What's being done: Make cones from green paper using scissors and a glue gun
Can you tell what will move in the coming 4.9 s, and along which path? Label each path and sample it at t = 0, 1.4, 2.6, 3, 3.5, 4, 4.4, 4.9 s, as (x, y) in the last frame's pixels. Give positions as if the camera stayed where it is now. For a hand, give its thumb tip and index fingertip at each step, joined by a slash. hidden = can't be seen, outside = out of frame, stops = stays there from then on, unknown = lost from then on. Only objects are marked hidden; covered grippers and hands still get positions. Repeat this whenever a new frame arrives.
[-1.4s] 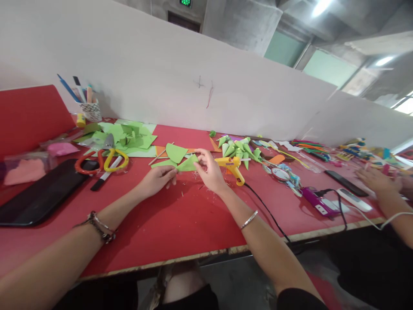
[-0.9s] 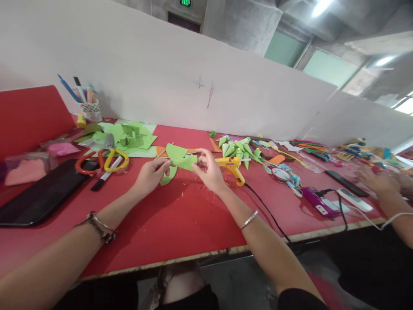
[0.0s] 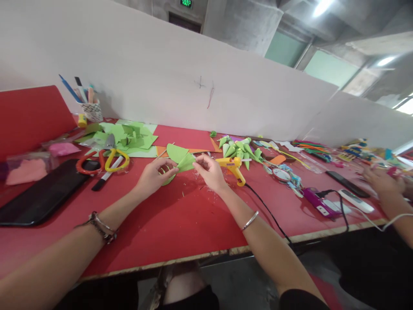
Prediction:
green paper piece / cone: (185, 163) (186, 168) (187, 171) (185, 173) (182, 171) (180, 173) (181, 172) (181, 169)
left hand: (178, 169)/(175, 169) (179, 171)/(177, 173) (180, 175)/(179, 176) (180, 175)/(179, 176) (177, 173)/(176, 173) (178, 170)/(176, 183) (176, 167)/(176, 180) (175, 167)/(174, 179)
right hand: (194, 164)/(195, 165) (189, 168)/(194, 171) (187, 175)/(186, 173) (186, 175)/(186, 176) (189, 172)/(190, 173) (187, 171)/(188, 174) (188, 170)/(188, 164) (184, 178)/(184, 173)

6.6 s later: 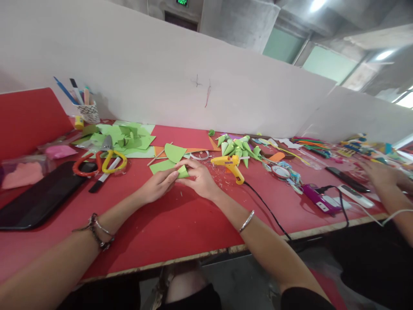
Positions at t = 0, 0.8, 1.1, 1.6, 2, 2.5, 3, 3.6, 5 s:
green paper piece / cone: (182, 171) (181, 169) (182, 168) (176, 164) (179, 170) (180, 168) (179, 172) (176, 174) (162, 159)
left hand: (179, 172)/(173, 185) (176, 172)/(171, 184) (176, 170)/(170, 182) (169, 164)/(169, 177) (172, 166)/(168, 179) (169, 163)/(165, 179) (165, 158)/(171, 170) (164, 157)/(178, 169) (154, 150)/(160, 161)
right hand: (176, 181)/(177, 184) (184, 168)/(184, 178) (191, 161)/(184, 169) (185, 169)/(181, 165) (181, 173)/(179, 176) (182, 175)/(178, 170) (175, 186)/(166, 172) (171, 196)/(162, 174) (174, 187)/(173, 157)

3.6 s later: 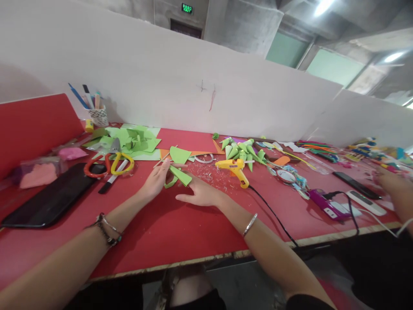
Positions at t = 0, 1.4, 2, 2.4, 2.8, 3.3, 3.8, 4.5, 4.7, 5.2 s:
green paper piece / cone: (182, 177) (169, 162) (168, 173) (177, 181) (186, 172) (189, 169) (188, 167) (183, 169) (177, 164) (176, 162)
left hand: (171, 159)/(183, 171) (161, 153)/(166, 163) (170, 164)/(175, 168) (180, 169)/(183, 172) (181, 172)/(180, 171) (187, 178)/(185, 179) (186, 175)/(184, 183) (183, 175)/(180, 181) (179, 171)/(176, 178) (176, 169)/(173, 177)
right hand: (177, 198)/(169, 177) (180, 189)/(179, 160) (180, 188)/(179, 161) (180, 187)/(172, 176) (182, 183)/(180, 164) (190, 174)/(187, 159) (194, 171)/(189, 156) (191, 177)/(185, 157) (193, 172)/(188, 156) (247, 191)/(251, 193)

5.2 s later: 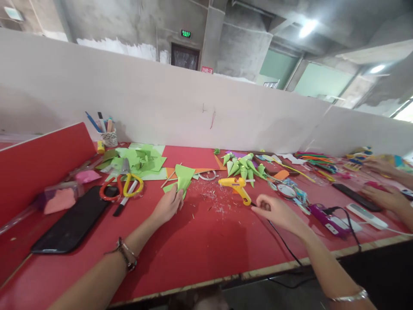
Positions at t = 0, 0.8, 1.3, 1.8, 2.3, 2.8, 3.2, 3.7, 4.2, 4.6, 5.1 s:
green paper piece / cone: (183, 183) (180, 181) (183, 181) (184, 181) (184, 181) (185, 182) (186, 182) (191, 187) (194, 192) (197, 196) (196, 200)
yellow hot glue gun: (236, 185) (228, 168) (218, 182) (215, 184) (217, 182) (222, 177) (225, 180) stops
left hand: (184, 189)/(181, 197) (181, 187)/(180, 195) (182, 188)/(180, 195) (183, 188)/(181, 195) (183, 188)/(181, 196) (184, 188)/(182, 197) (185, 189)/(182, 198) (186, 191)/(183, 201) (190, 195)/(186, 205) (192, 197)/(186, 207) (198, 207)/(196, 204)
right hand: (250, 209)/(254, 211) (221, 179)/(228, 173) (213, 188)/(219, 188) (213, 189)/(218, 189) (219, 189)/(220, 187) (220, 184)/(224, 184) (224, 187)/(226, 187) (226, 183)/(240, 167) (205, 200)/(205, 194) (202, 203)/(203, 200) (199, 204)/(204, 203)

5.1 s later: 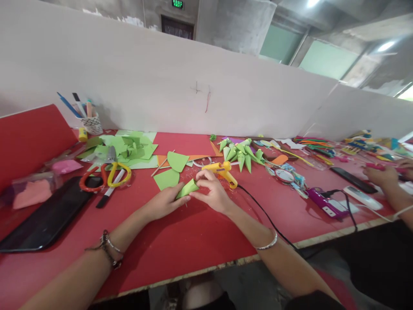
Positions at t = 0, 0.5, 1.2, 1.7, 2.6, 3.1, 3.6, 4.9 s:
green paper piece / cone: (188, 189) (187, 186) (182, 176) (182, 176) (183, 177) (184, 177) (185, 179) (187, 186)
left hand: (190, 196)/(188, 193) (188, 195)/(190, 190) (182, 184)/(181, 187) (183, 185)/(181, 188) (184, 185)/(182, 188) (183, 185)/(182, 189) (185, 188)/(181, 191) (189, 194)/(185, 196)
right hand: (191, 193)/(197, 192) (195, 187)/(195, 192) (196, 190)/(189, 187) (197, 191)/(191, 196) (200, 184)/(197, 188) (198, 186)/(198, 189) (199, 187)/(197, 190) (202, 183)/(193, 184)

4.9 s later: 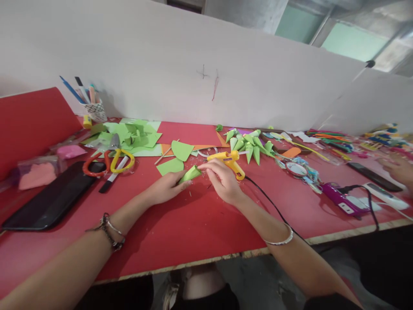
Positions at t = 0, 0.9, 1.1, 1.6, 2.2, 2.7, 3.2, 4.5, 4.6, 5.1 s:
green paper piece / cone: (191, 174) (189, 172) (190, 172) (195, 181) (194, 179) (187, 170) (179, 160) (125, 134) hidden hidden
left hand: (192, 182)/(188, 185) (191, 178)/(187, 182) (192, 180)/(189, 183) (197, 189)/(193, 186) (194, 186)/(192, 185) (188, 177)/(187, 173) (180, 166)/(177, 162) (133, 151)/(129, 132) (139, 153)/(134, 139) (176, 177)/(176, 166)
right hand: (207, 171)/(197, 172) (202, 178)/(201, 185) (201, 178)/(200, 170) (195, 188)/(199, 191) (205, 173)/(203, 179) (201, 179)/(200, 184) (194, 185)/(186, 182) (194, 180)/(198, 187) (196, 178)/(196, 182) (202, 178)/(192, 172)

